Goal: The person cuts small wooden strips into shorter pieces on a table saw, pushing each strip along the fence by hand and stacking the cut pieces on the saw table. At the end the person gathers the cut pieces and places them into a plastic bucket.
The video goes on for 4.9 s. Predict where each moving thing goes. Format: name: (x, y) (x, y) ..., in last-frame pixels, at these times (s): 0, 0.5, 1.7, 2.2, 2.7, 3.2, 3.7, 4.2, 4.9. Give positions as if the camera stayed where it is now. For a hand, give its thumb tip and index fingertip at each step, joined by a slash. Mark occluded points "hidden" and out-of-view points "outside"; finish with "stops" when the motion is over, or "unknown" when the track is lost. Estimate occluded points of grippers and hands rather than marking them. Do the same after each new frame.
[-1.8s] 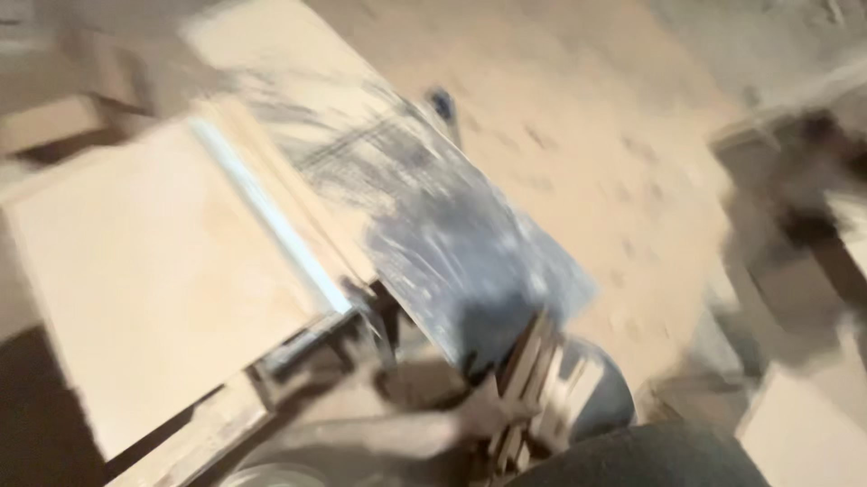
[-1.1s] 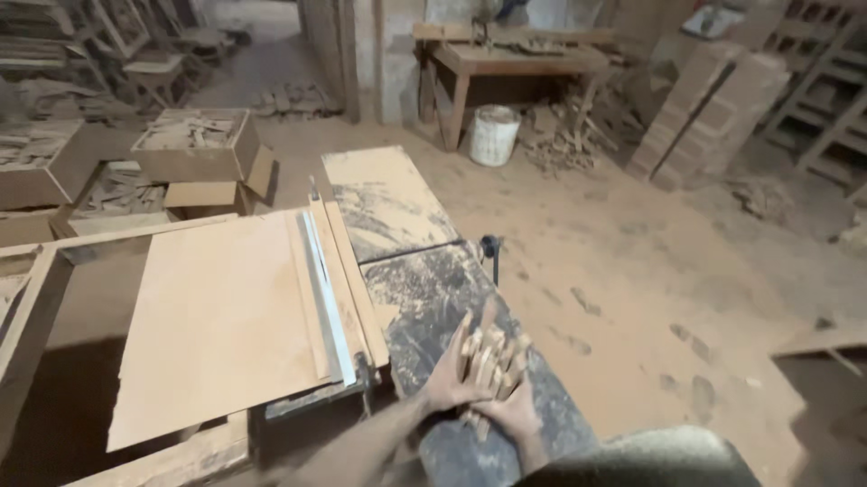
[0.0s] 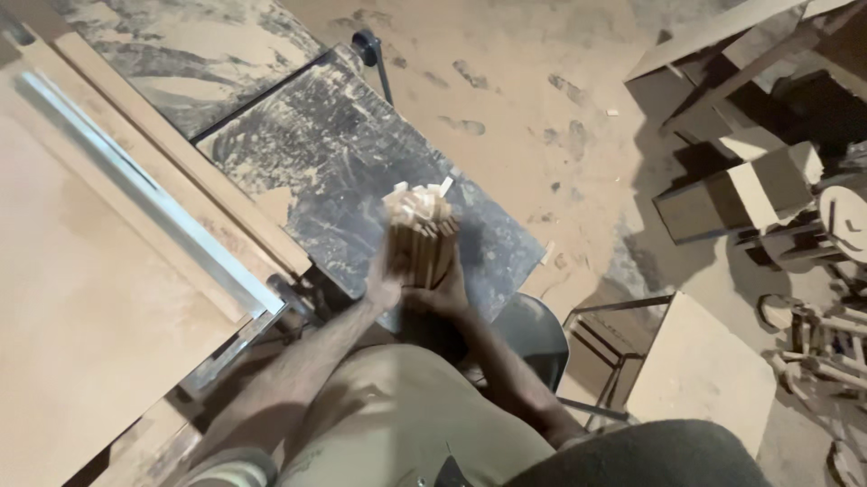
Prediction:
bundle of wooden strips: (420, 237) (426, 226) (435, 218) (434, 210) (436, 213) (444, 217) (460, 223) (446, 232) (438, 221)
thin wooden strip: hidden hidden (239, 284) (242, 249) (238, 233) (199, 191) hidden hidden hidden
thin wooden strip: hidden hidden (389, 245) (389, 245) (389, 245) (389, 245) (389, 245) (389, 245) (320, 292)
left hand: (406, 249)/(406, 224) (411, 211)/(410, 229) (242, 280)/(204, 264) (257, 256)/(238, 245) (252, 249)/(234, 230) (196, 199)/(177, 177) unknown
right hand: (403, 288)/(440, 220) (416, 246)/(441, 211) (395, 252)/(429, 171) (407, 241)/(443, 159) (411, 241)/(445, 164) (428, 249)/(457, 175) (444, 257)/(477, 186) (425, 263)/(471, 193) (412, 241)/(447, 184)

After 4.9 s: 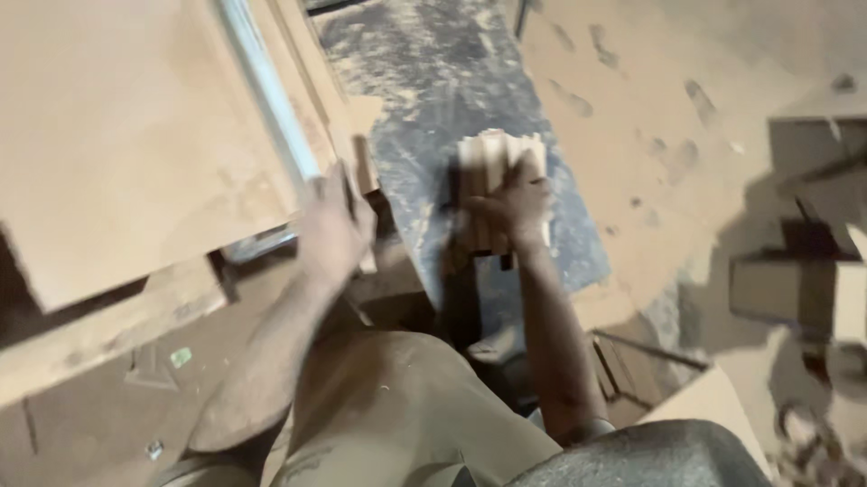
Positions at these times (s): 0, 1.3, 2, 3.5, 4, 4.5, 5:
bundle of wooden strips: (501, 193) (510, 190) (503, 195) (489, 179) (494, 192) (495, 193) (487, 196)
thin wooden strip: (355, 216) (272, 55) hidden hidden hidden hidden hidden
thin wooden strip: hidden hidden hidden (306, 143) (293, 103) (271, 43) hidden
left hand: (359, 208)/(344, 173) (291, 100)/(275, 61) (278, 6)/outside (321, 170)/(318, 155) (307, 147)/(297, 109) (271, 63)/(257, 24) (327, 62)/(317, 23)
right hand: (466, 202)/(528, 158) (485, 213)/(540, 153) (475, 210)/(545, 158) (452, 204)/(509, 133) (463, 211)/(515, 146) (468, 225)/(523, 161) (462, 226)/(521, 162)

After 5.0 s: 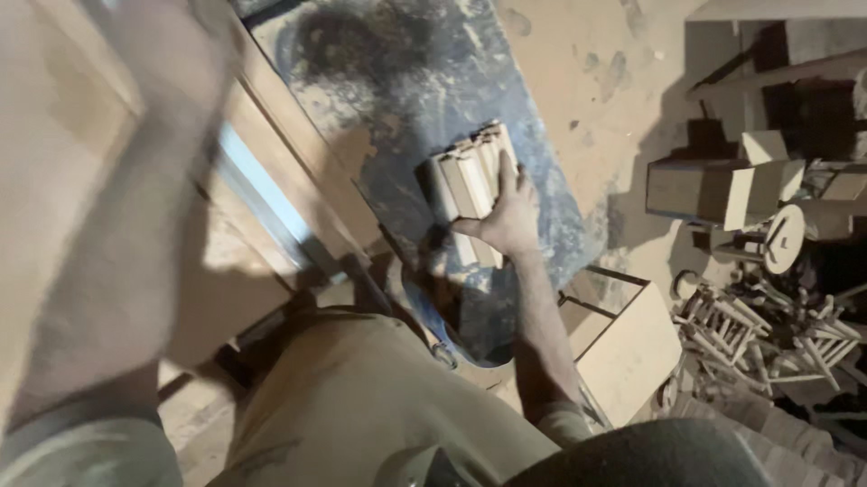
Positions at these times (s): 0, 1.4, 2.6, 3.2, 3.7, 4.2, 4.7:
bundle of wooden strips: (477, 192) (476, 154) (500, 189) (484, 192) (468, 166) (473, 152) (481, 156)
thin wooden strip: hidden (260, 159) outside hidden hidden hidden hidden
thin wooden strip: hidden (444, 205) (444, 205) (444, 205) (428, 193) (260, 233) (257, 193)
left hand: (266, 56)/(241, 1) (273, 178)/(254, 148) outside unknown
right hand: (455, 226)/(509, 152) (439, 184)/(496, 98) (473, 223)/(528, 151) (459, 221)/(519, 149) (437, 188)/(499, 116) (439, 176)/(494, 98) (449, 181)/(504, 105)

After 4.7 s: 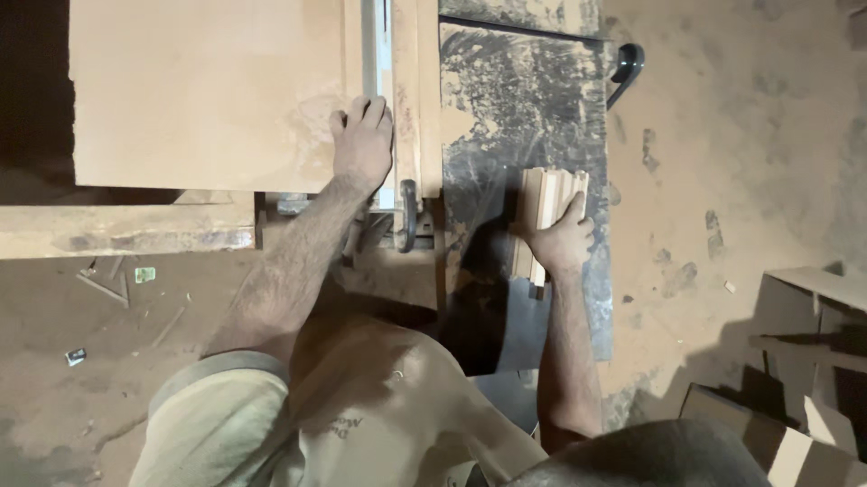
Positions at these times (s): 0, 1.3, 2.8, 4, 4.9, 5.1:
bundle of wooden strips: (549, 223) (539, 255) (546, 219) (555, 241) (544, 254) (537, 241)
thin wooden strip: hidden hidden (479, 174) (385, 58) hidden hidden
left hand: (385, 134)/(386, 117) (422, 24)/(414, 17) (457, 221)/(467, 181) (378, 105)/(382, 63) outside (476, 153)/(471, 160)
right hand: (511, 229)/(586, 194) (516, 266)/(585, 233) (509, 222)/(590, 182) (513, 247)/(587, 209) (515, 256)/(587, 227) (506, 249)/(584, 216)

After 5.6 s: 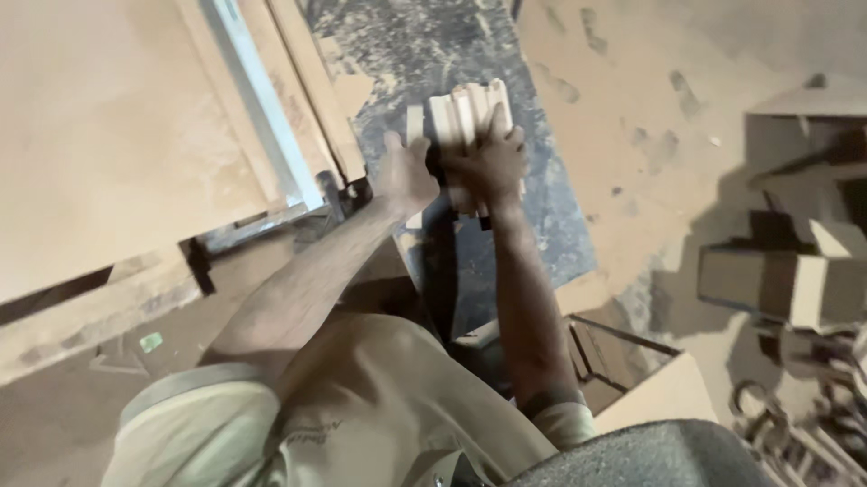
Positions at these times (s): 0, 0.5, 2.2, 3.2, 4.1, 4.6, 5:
bundle of wooden strips: (474, 146) (481, 138) (484, 164) (484, 136) (493, 155) (492, 163) (492, 163)
thin wooden strip: (415, 156) (282, 132) hidden hidden hidden hidden hidden
thin wooden strip: hidden hidden (456, 173) (291, 126) (259, 33) hidden hidden
left hand: (419, 179)/(423, 142) (297, 144)/(293, 125) outside (301, 126)/(282, 97) (268, 57)/(261, 33) outside outside
right hand: (439, 154)/(494, 113) (448, 155)/(505, 95) (466, 180)/(518, 123) (453, 155)/(504, 87) (465, 180)/(512, 113) (468, 189)/(517, 124) (467, 187)/(517, 126)

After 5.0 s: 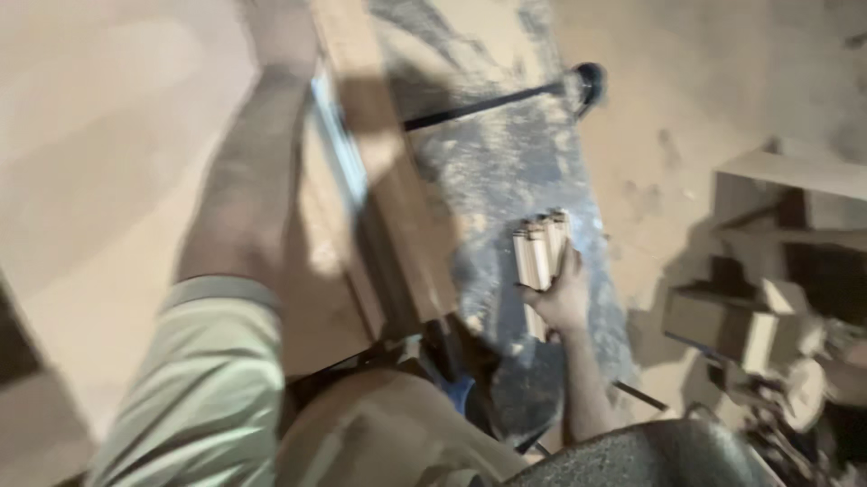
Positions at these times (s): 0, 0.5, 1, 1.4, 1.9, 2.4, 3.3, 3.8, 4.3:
bundle of wooden strips: (545, 271) (536, 261) (522, 248) (528, 243) (538, 239) (540, 248) (542, 270) (530, 258) (531, 242)
thin wooden strip: hidden (504, 269) (481, 240) (480, 250) (374, 227) (367, 214) hidden hidden hidden
thin wooden strip: hidden hidden hidden hidden (516, 274) (516, 274) (516, 274) (516, 274) (494, 258)
left hand: (298, 8)/outside (479, 244)/(464, 237) (483, 266)/(487, 254) (474, 270)/(468, 245) (375, 242)/(374, 225) (381, 256)/(366, 219) (317, 85)/(308, 59) (452, 228)/(460, 206) (482, 253)/(485, 238)
right hand: (519, 290)/(569, 240) (512, 276)/(561, 225) (496, 263)/(554, 215) (500, 255)/(559, 201) (502, 251)/(559, 204) (507, 258)/(559, 216) (514, 285)/(565, 241) (513, 274)/(559, 229) (505, 248)/(557, 209)

